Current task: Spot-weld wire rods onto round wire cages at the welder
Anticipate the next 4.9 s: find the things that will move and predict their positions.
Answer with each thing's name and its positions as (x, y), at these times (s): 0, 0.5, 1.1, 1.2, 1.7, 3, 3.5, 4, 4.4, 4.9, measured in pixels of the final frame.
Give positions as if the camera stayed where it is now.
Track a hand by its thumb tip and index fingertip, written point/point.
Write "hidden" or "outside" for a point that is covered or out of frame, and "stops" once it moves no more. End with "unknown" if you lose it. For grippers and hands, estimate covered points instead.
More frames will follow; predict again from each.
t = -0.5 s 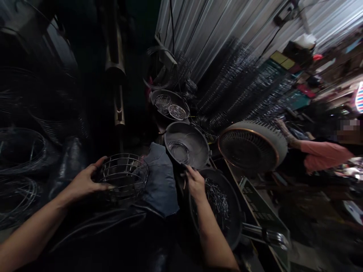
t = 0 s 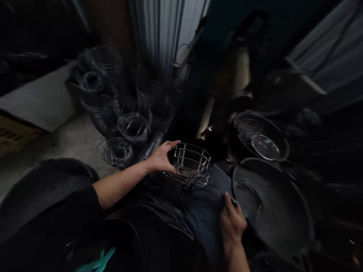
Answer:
round wire cage: (192, 165) (193, 165) (193, 161) (196, 158) (204, 140) (190, 163) (191, 169) (195, 158) (201, 146) (204, 137)
bunch of short wire rods: (241, 213) (225, 193) hidden hidden hidden hidden hidden hidden hidden hidden
left hand: (178, 174)/(180, 141) (183, 176)/(186, 143) (185, 173)/(188, 142) (187, 170)/(190, 139) (194, 152)/(196, 123) (184, 174)/(187, 145) (183, 178)/(187, 150) (188, 171)/(190, 140) (192, 158)/(194, 128) (195, 149)/(197, 121)

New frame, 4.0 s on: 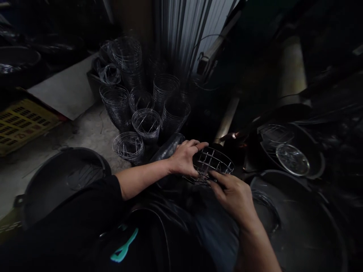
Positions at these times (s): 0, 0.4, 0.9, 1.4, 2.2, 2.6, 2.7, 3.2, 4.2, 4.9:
round wire cage: (213, 165) (222, 153) (226, 143) (225, 144) (224, 144) (227, 140) (226, 140) (227, 135) (209, 162) (225, 146)
left hand: (204, 179)/(209, 144) (209, 164)/(215, 132) (213, 155)/(219, 124) (213, 154)/(219, 123) (214, 154)/(222, 124) (218, 146)/(223, 118) (219, 145)/(224, 118) (219, 142)/(224, 111) (195, 172)/(200, 141) (209, 157)/(211, 127)
right hand: (213, 178)/(209, 172) (222, 166)/(219, 159) (227, 154)/(223, 148) (228, 153)/(224, 147) (226, 153)/(222, 150) (228, 144)/(226, 141) (229, 144)/(227, 140) (226, 170)/(224, 162) (211, 177)/(207, 168) (227, 156)/(222, 152)

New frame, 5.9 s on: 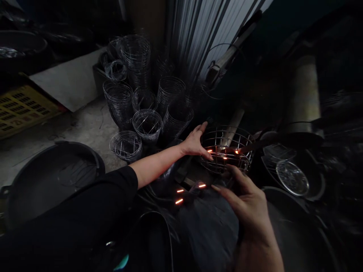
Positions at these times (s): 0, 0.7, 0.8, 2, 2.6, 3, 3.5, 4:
round wire cage: (226, 150) (213, 175) (217, 173) (229, 155) (215, 166) (214, 177) (219, 178) (226, 168)
left hand: (213, 159)/(210, 126) (203, 190)/(211, 150) (204, 187)/(213, 149) (223, 157)/(229, 128) (200, 174)/(207, 141) (205, 192)/(212, 153) (210, 190)/(216, 154) (216, 179)/(221, 145)

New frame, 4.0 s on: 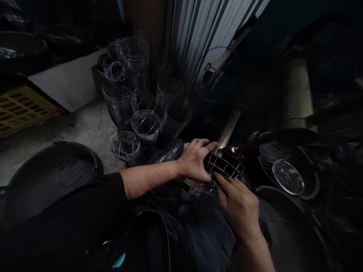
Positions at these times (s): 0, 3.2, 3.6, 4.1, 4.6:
round wire cage: (223, 167) (209, 185) (215, 190) (222, 169) (229, 159)
left hand: (213, 178)/(218, 144) (197, 194)/(209, 157) (207, 202)/(215, 163) (214, 182)/(220, 147) (218, 169)/(224, 137)
right hand: (221, 182)/(213, 174) (229, 246)/(226, 239) (211, 204)/(205, 194) (219, 186)/(213, 178) (227, 169)/(221, 164)

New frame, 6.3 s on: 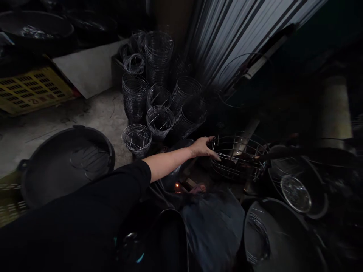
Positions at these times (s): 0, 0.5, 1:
round wire cage: (238, 157) (222, 183) (231, 179)
left hand: (221, 160)/(217, 139) (207, 189)/(220, 155) (219, 190)/(229, 157)

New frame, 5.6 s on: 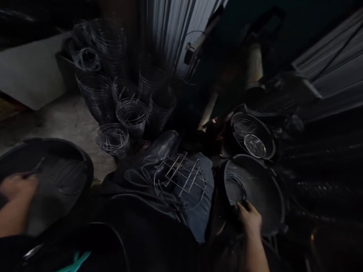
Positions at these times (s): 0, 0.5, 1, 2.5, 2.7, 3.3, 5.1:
round wire cage: (180, 180) (180, 180) (180, 178) (183, 173) (184, 170) (184, 172) (177, 163)
thin wire ring: (235, 190) (235, 190) (235, 190) hidden (186, 168) (181, 171) (175, 142)

